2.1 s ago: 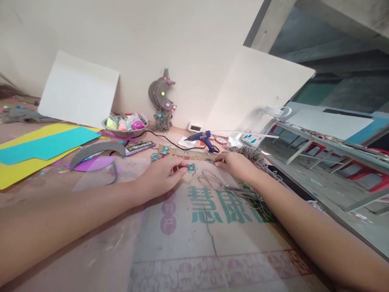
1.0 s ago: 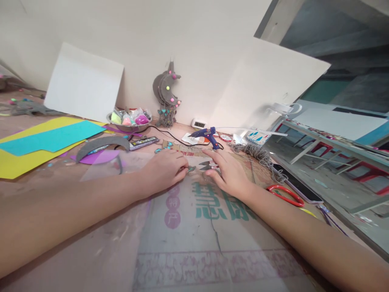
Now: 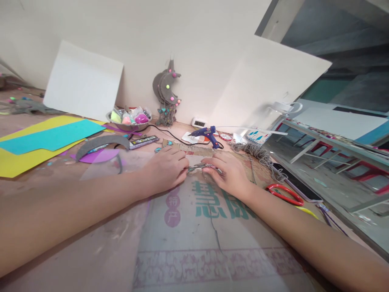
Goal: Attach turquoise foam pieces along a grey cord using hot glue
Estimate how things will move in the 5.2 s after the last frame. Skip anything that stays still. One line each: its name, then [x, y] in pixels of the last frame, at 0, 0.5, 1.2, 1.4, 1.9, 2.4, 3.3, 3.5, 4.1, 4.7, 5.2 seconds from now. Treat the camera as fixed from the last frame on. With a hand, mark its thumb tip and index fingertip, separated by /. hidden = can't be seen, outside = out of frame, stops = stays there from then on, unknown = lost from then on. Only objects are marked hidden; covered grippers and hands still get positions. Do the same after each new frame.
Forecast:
small metal thread snips: [204, 166] [203, 167] [206, 165] [205, 165] [205, 166] [206, 166] [203, 166] [203, 167] [215, 162] [213, 167] [210, 172]
turquoise foam flower edged with grey cord: [191, 170] [192, 170] [191, 168] [190, 168] [191, 169] [192, 170] [191, 169] [191, 169] [195, 161] [198, 166] [194, 171]
left hand: [187, 170]/[183, 170] [187, 171]/[183, 170] [186, 169]/[184, 170] [186, 169]/[182, 170] [187, 170]/[184, 170] [187, 171]/[184, 171] [186, 170]/[184, 171] [186, 170]/[184, 170] [190, 161]/[188, 166] [194, 169]/[193, 171] [192, 165]/[191, 170]
right hand: [205, 169]/[203, 164] [205, 170]/[204, 165] [206, 168]/[204, 163] [206, 168]/[204, 163] [205, 171]/[203, 163] [207, 168]/[205, 163] [205, 171]/[203, 164] [205, 171]/[203, 165] [204, 163]/[202, 159] [202, 166]/[201, 169] [201, 173]/[197, 173]

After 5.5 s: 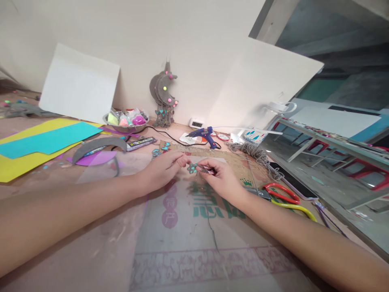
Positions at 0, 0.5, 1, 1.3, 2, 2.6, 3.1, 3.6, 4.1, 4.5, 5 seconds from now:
small metal thread snips: [208, 170] [212, 155] [210, 157] [205, 160] [202, 164] [201, 165] [206, 159] [202, 163] [198, 165] stops
left hand: [189, 160]/[189, 168] [188, 167]/[186, 172] [187, 166]/[186, 171] [187, 167]/[186, 172] [186, 167]/[185, 172] [186, 169]/[185, 173] [185, 167]/[186, 171] [185, 167]/[185, 172] [185, 169]/[183, 173] stops
right hand: [199, 172]/[196, 171] [209, 160]/[202, 154] [207, 159]/[201, 153] [205, 162]/[199, 158] [204, 167]/[198, 162] [203, 168]/[198, 163] [206, 162]/[200, 157] [204, 166]/[198, 161] [203, 169]/[197, 162] stops

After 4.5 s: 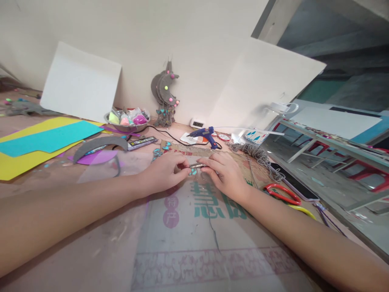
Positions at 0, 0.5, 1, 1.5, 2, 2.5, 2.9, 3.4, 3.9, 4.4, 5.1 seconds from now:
small metal thread snips: [199, 165] [200, 166] [208, 159] [209, 163] [206, 171] [210, 169] [209, 167] [210, 169] [210, 167] [208, 170] [206, 174]
right hand: [203, 169]/[198, 162] [203, 169]/[199, 163] [207, 163]/[202, 156] [205, 165]/[202, 157] [207, 177]/[194, 172] [198, 165]/[194, 163] [198, 164]/[194, 163] [199, 164]/[194, 164] [199, 162]/[194, 164] [195, 168]/[193, 170] [193, 172]/[193, 176]

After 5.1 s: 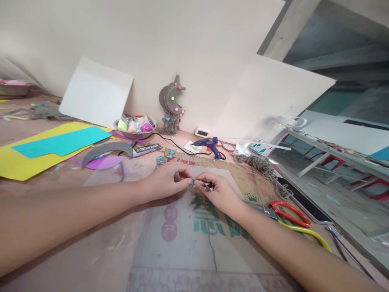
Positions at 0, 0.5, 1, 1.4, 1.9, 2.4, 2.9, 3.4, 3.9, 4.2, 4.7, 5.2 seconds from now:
small metal thread snips: [207, 186] [206, 186] [205, 187] [207, 185] [205, 187] [207, 184] [211, 177] [206, 171] [202, 175] [201, 175] [201, 175] [203, 172]
left hand: [189, 181]/[190, 183] [188, 182]/[188, 185] [188, 181]/[188, 187] [190, 172]/[193, 176] [189, 179]/[190, 183] [191, 175]/[186, 185] [190, 178]/[191, 182] [188, 177]/[191, 180] stops
right hand: [195, 184]/[195, 187] [195, 185]/[193, 186] [194, 187]/[192, 189] [195, 185]/[193, 186] [195, 186]/[193, 188] [196, 185]/[195, 186] [201, 178]/[200, 170] [207, 175]/[201, 168] [204, 177]/[197, 173] [203, 177]/[197, 172] [203, 177]/[197, 174] [206, 175]/[198, 169]

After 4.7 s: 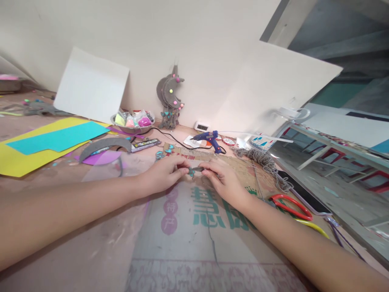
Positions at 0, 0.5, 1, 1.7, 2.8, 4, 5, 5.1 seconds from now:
small metal thread snips: [201, 169] [203, 166] [202, 167] [200, 169] [201, 169] [206, 162] [208, 177] [209, 175]
left hand: [187, 170]/[189, 174] [187, 169]/[190, 173] [189, 170]/[189, 174] [188, 171]/[189, 176] [189, 174]/[185, 178] [188, 169]/[188, 175] [191, 175]/[183, 182] [190, 175]/[184, 181]
right hand: [203, 171]/[197, 168] [206, 169]/[198, 164] [204, 170]/[198, 165] [203, 171]/[197, 168] [202, 172]/[198, 167] [208, 167]/[202, 161] [198, 177]/[195, 179] [198, 176]/[195, 177]

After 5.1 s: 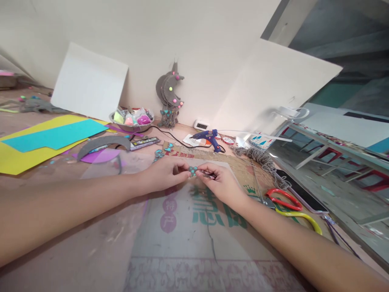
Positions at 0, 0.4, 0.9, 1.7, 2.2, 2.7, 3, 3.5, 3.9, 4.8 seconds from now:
small metal thread snips: [208, 174] [207, 165] [201, 166] [201, 167] [201, 167] [200, 167] [200, 168] [200, 168] [213, 170] [208, 180]
right hand: [197, 174]/[194, 175] [206, 169]/[200, 161] [203, 171]/[200, 164] [202, 171]/[199, 166] [203, 170]/[199, 165] [202, 171]/[199, 164] [202, 172]/[198, 165] [202, 171]/[198, 166] [202, 170]/[200, 164] [197, 176]/[194, 178]

